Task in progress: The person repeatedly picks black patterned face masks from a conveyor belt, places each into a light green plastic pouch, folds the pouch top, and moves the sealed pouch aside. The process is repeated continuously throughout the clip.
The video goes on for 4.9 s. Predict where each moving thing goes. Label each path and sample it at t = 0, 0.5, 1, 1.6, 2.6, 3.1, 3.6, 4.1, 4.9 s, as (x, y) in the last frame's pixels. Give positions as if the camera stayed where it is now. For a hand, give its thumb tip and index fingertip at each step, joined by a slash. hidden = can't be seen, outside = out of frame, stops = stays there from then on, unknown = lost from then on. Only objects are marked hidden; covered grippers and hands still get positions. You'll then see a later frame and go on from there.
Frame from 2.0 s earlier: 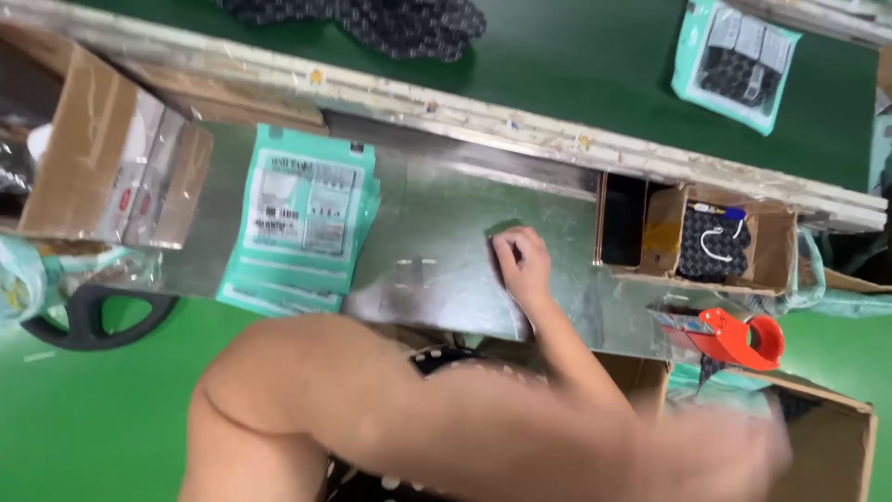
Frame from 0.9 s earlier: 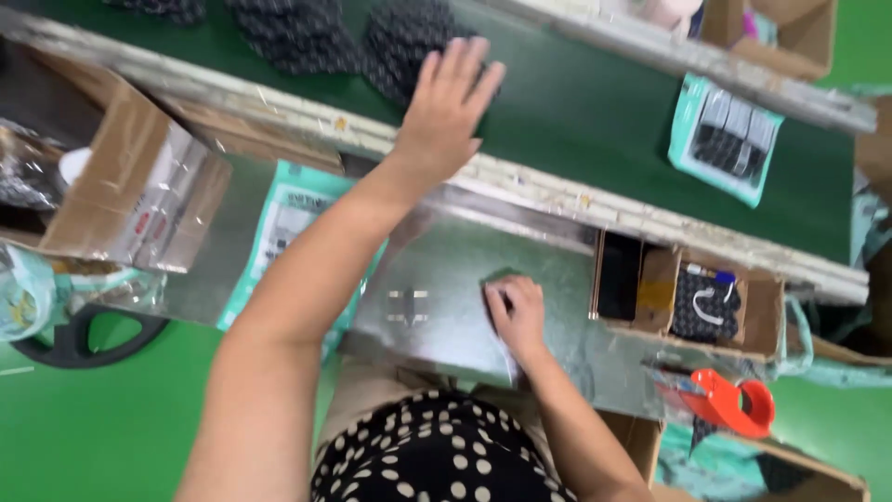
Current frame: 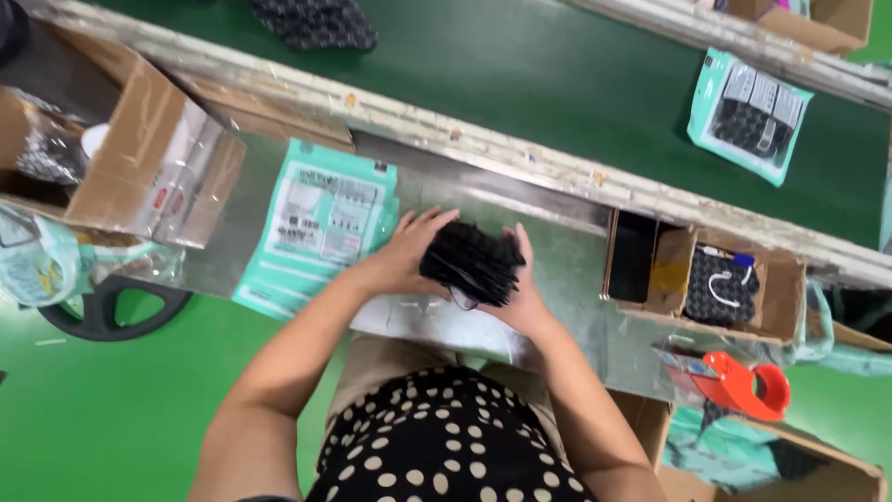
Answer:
stack of black patterned masks: (471, 262) (471, 287) (493, 267) (506, 242) (438, 293) (444, 283) (704, 114) stops
light green plastic pouch: (329, 212) (329, 212) (334, 213) (407, 224) (443, 283) (448, 277) (704, 108) stops
stack of black patterned masks: (315, 21) (315, 21) (315, 21) (315, 21) (315, 21) (315, 21) (453, 33) (563, 257) (540, 257)
light green plastic pouch: hidden hidden hidden (452, 189) (452, 189) (452, 189) (452, 189) (452, 189) (424, 212)
left hand: (456, 293)/(453, 216) (436, 264)/(450, 238) (357, 178)/(342, 172) (456, 267)/(461, 256) (478, 262)/(468, 251) (471, 250)/(451, 239) (483, 89)/(456, 6) (494, 253)/(550, 239) (463, 236)/(475, 218)
right hand: (474, 291)/(513, 229) (469, 295)/(473, 258) (483, 288)/(475, 269) (472, 272)/(475, 254) (481, 277)/(482, 244) (487, 272)/(495, 275) (501, 264)/(506, 259) (548, 247)/(568, 222) (518, 288)/(524, 265)

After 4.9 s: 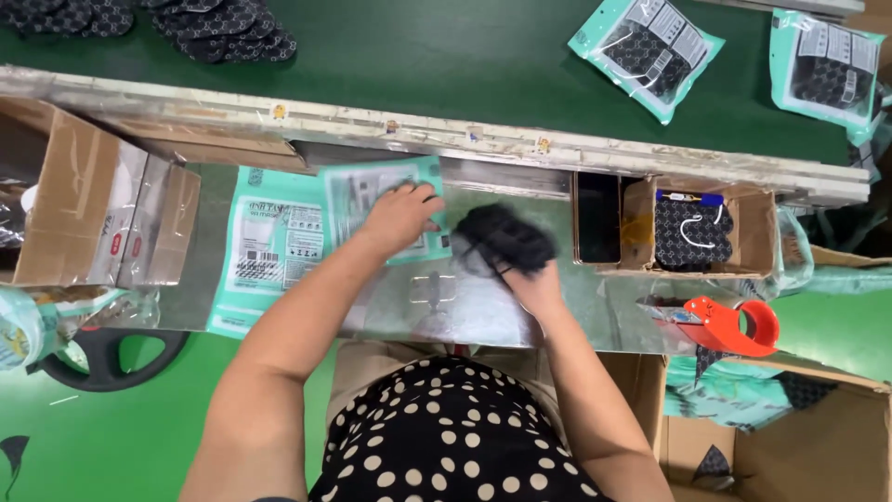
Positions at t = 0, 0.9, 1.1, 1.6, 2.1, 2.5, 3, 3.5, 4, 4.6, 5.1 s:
stack of black patterned masks: (505, 238) (498, 268) (522, 232) (465, 276) (416, 287) (416, 308) (410, 309) (393, 269) outside stops
light green plastic pouch: (383, 209) (386, 235) (413, 219) (405, 267) (415, 267) (427, 298) (424, 297) (410, 265) outside stops
stack of black patterned masks: (223, 28) (223, 28) (223, 28) (223, 28) (223, 28) (223, 28) (223, 28) (223, 28) (199, 0) (439, 203) (435, 259)
left hand: (433, 226)/(442, 207) (429, 225)/(430, 217) (440, 243)/(448, 236) (461, 234)/(456, 232) (450, 237)/(452, 234) (457, 261)/(454, 256) (454, 259)/(450, 250) (415, 218)/(402, 209) (295, 70)/outside (409, 242)/(428, 223) (430, 295)/(423, 209)
right hand: (496, 271)/(498, 247) (483, 279)/(486, 252) (503, 247)/(505, 234) (469, 277)/(471, 252) (455, 277)/(452, 270) (471, 260)/(469, 252) (467, 266)/(467, 260) (481, 265)/(484, 263) (473, 248)/(479, 233) (462, 241)/(497, 201) (444, 299)/(438, 255)

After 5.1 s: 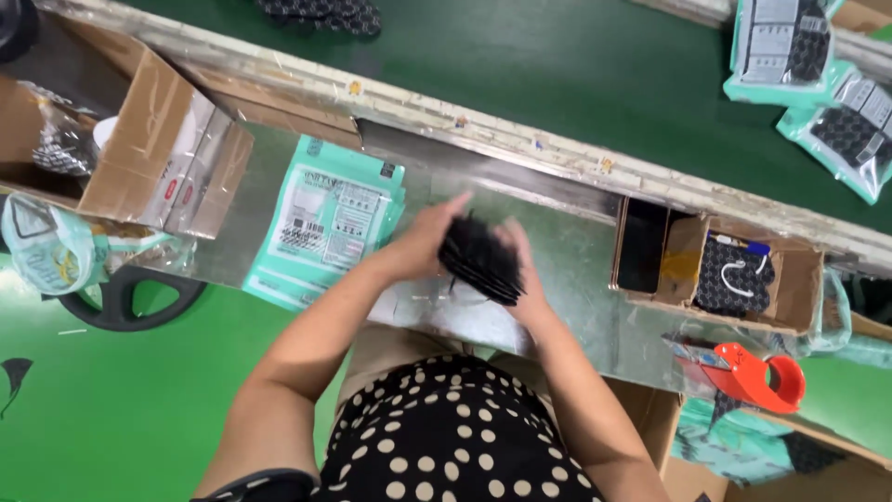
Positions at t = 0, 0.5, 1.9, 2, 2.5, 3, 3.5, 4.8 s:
stack of black patterned masks: (482, 259) (503, 250) (448, 285) (453, 287) (457, 304) (452, 296) (455, 294) (726, 143)
light green plastic pouch: (334, 212) (345, 218) (440, 282) (447, 277) (456, 297) (454, 289) (457, 286) (715, 126)
left hand: (462, 294)/(470, 208) (363, 178)/(350, 162) (464, 233)/(461, 236) (476, 253)/(469, 251) (470, 267)/(469, 258) (464, 257)/(471, 250) (466, 247)/(459, 242) (325, 207)/(298, 174)
right hand: (472, 300)/(475, 256) (488, 272)/(491, 250) (470, 284)/(469, 273) (461, 305)/(460, 284) (478, 267)/(478, 261) (474, 273)/(474, 246) (483, 263)/(490, 257) (520, 252)/(521, 247)

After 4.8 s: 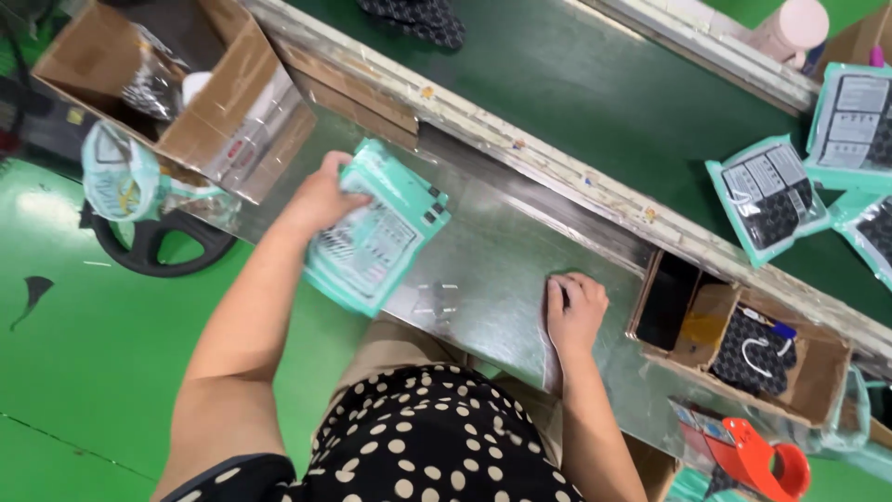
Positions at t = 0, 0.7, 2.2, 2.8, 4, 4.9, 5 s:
stack of black patterned masks: (415, 20) (415, 20) (519, 291) (534, 267) (485, 313) stops
light green plastic pouch: hidden hidden (359, 207) (367, 200) (474, 304) (485, 302) (485, 300)
pile of light green pouches: (376, 230) (372, 206) (400, 187) stops
left hand: (376, 201)/(358, 164) (429, 170)/(428, 118) (484, 273)/(497, 216) (401, 181)/(388, 168) (519, 270)/(519, 269) (512, 275)/(514, 267) (512, 272)/(507, 262)
right hand: (552, 284)/(554, 279) (556, 287)/(560, 283) (510, 300)/(542, 261) (522, 294)/(523, 274) (487, 313)/(489, 307) (513, 284)/(516, 275) (517, 280)/(517, 274)

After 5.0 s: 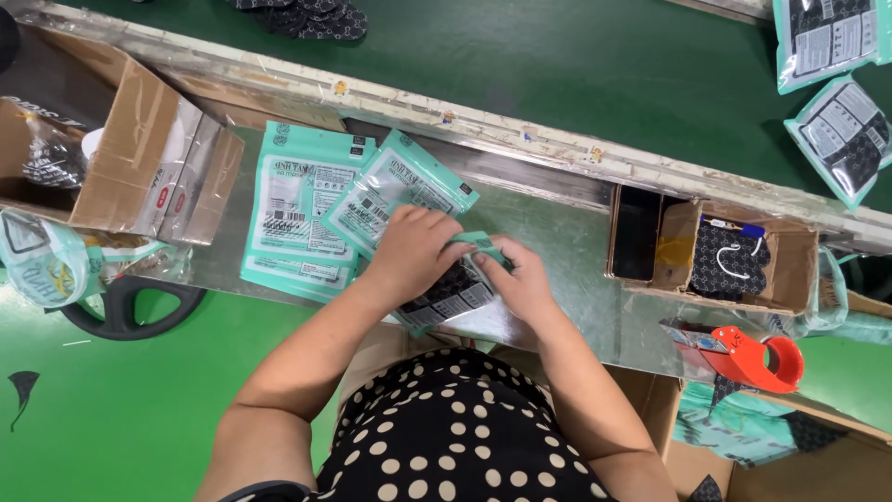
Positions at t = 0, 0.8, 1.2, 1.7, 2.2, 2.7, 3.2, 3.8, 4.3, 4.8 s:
stack of black patterned masks: (449, 291) (446, 268) (831, 109) stops
light green plastic pouch: (449, 284) (450, 263) (837, 94) stops
stack of black patterned masks: (302, 18) (302, 18) (302, 18) outside (534, 210) (519, 225) (523, 237) (552, 212) (501, 245) (454, 247)
light green plastic pouch: (396, 195) (396, 195) (396, 195) (396, 195) (396, 195) (396, 195) (403, 204) (449, 195) (451, 239) (449, 234)
left hand: (467, 251)/(460, 242) (451, 229)/(443, 226) (372, 107)/(351, 74) (320, 21)/outside (488, 270)/(504, 232) (485, 279)/(495, 187) (436, 185)/(450, 169) (464, 226)/(474, 217) (481, 203)/(479, 203) (482, 209)/(482, 209)
right hand: (478, 256)/(477, 249) (481, 263)/(493, 258) (562, 223)/(560, 226) (512, 245)/(518, 231) (524, 238)/(537, 219) (498, 277)/(551, 217) (511, 265)/(510, 247) (519, 238)/(525, 221) (486, 277)/(484, 252) (485, 260)/(480, 259)

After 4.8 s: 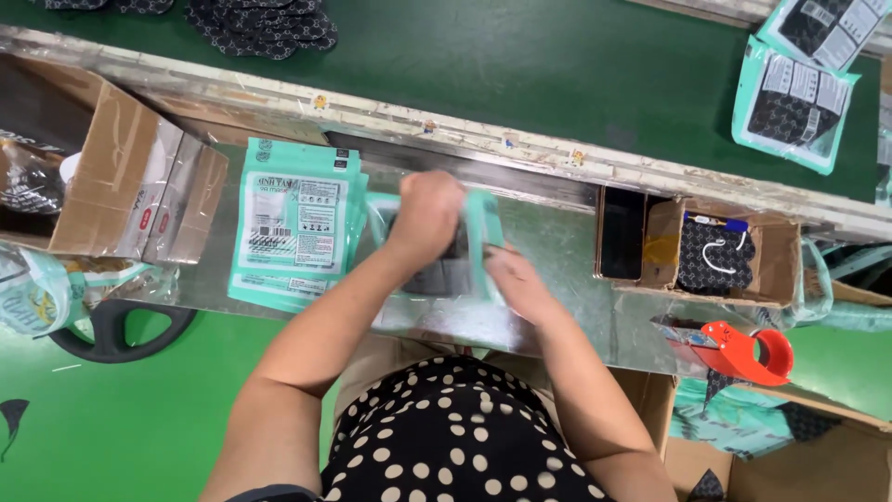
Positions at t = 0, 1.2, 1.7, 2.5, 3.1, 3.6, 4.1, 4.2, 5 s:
stack of black patterned masks: (443, 265) (497, 190) (729, 118) stops
light green plastic pouch: (439, 251) (507, 198) (728, 102) stops
stack of black patterned masks: (262, 27) (262, 27) (262, 27) (262, 27) (262, 27) (262, 27) (262, 27) (262, 27) (465, 101)
left hand: (473, 222)/(473, 221) (431, 186)/(428, 176) (400, 164)/(385, 111) (394, 149)/(389, 104) (596, 289)/(638, 190) outside/(839, 446) (716, 491)/(753, 343) (614, 313)/(635, 186) (446, 146)/(473, 116)
right hand: (479, 271)/(475, 270) (541, 233)/(539, 236) (501, 252)/(506, 243) (501, 252)/(504, 241) (503, 244)/(508, 232) (499, 248)/(503, 239) (501, 246)/(505, 236) (502, 246)/(506, 236) (505, 236)/(543, 204)

